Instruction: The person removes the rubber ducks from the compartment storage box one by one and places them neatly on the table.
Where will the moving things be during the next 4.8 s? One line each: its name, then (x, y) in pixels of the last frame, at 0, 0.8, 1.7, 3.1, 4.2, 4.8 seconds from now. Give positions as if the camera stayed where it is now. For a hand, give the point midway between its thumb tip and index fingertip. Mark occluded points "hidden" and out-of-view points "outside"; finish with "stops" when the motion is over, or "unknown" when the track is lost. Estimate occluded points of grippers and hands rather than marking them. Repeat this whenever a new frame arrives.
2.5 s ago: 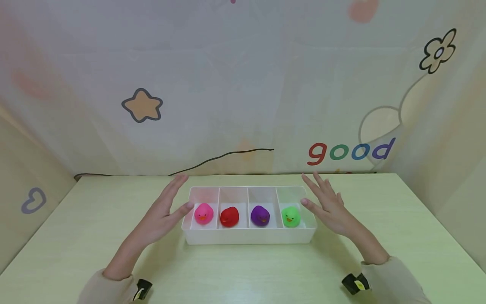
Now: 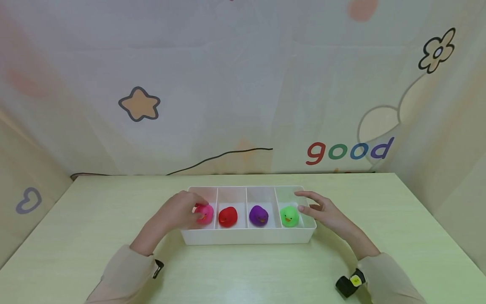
pink rubber duck: (204, 215) (194, 207) (165, 228) hidden (168, 249) (168, 249)
left hand: (213, 209) (200, 202) (174, 222) unknown

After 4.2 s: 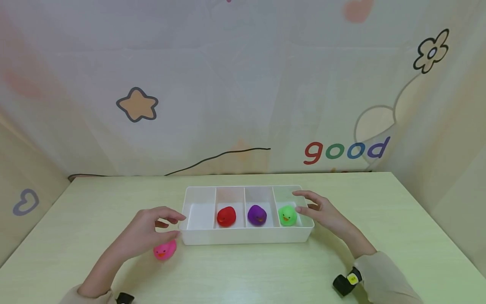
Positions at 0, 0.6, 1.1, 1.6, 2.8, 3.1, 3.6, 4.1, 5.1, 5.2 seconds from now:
red rubber duck: (226, 217) (226, 217) (226, 217) (226, 217) (229, 216) (230, 212) (218, 206) (192, 211) (148, 232) (147, 235)
left hand: (190, 222) (213, 209) (227, 207) (234, 210) (236, 210) (234, 207) (222, 200) (198, 205) (157, 224) (157, 226)

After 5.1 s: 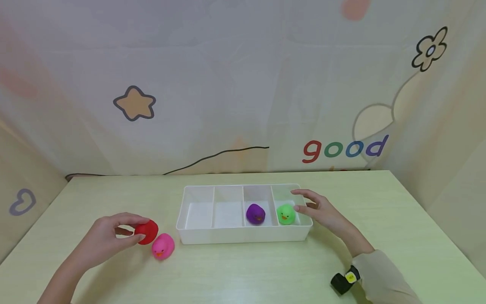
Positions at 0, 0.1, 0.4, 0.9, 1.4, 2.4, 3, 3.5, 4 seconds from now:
red rubber duck: (147, 231) (145, 235) (139, 245) stops
left hand: (156, 224) (155, 226) (151, 234) (152, 239) (149, 241) (186, 218) (224, 207) (247, 202) (259, 203)

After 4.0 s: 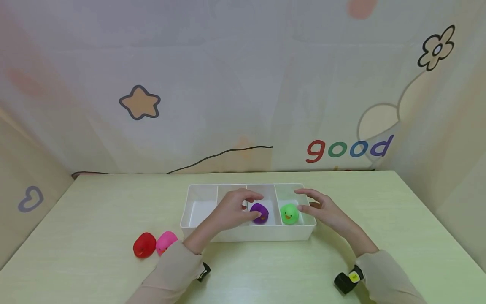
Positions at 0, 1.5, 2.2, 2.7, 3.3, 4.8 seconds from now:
purple rubber duck: (260, 214) (262, 213) (255, 203) (232, 201) (192, 203) (122, 240)
left hand: (263, 202) (266, 206) (259, 199) (236, 196) (196, 199) (133, 233)

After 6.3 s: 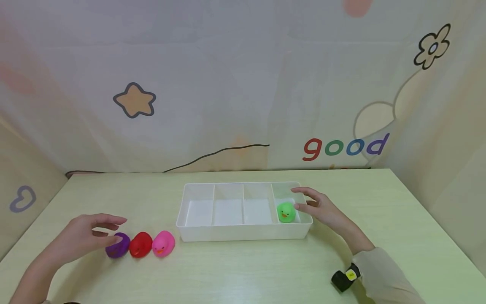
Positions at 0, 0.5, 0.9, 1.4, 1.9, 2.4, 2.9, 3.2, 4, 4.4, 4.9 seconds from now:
left hand: (136, 224) (165, 212) (195, 204) (234, 198) (262, 195) (286, 201) (289, 201) (288, 205) (288, 209) (288, 203) (288, 200)

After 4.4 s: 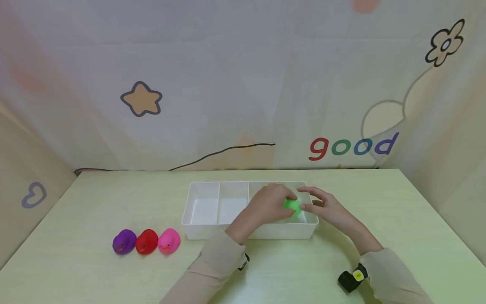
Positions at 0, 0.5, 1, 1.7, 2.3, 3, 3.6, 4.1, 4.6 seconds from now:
green rubber duck: (292, 207) (292, 204) (284, 199) (237, 201) (188, 215) (129, 221) (100, 234) (95, 244) (100, 244)
left hand: (293, 202) (293, 200) (285, 195) (241, 198) (194, 209) (138, 215) (111, 226) (107, 234) (111, 236)

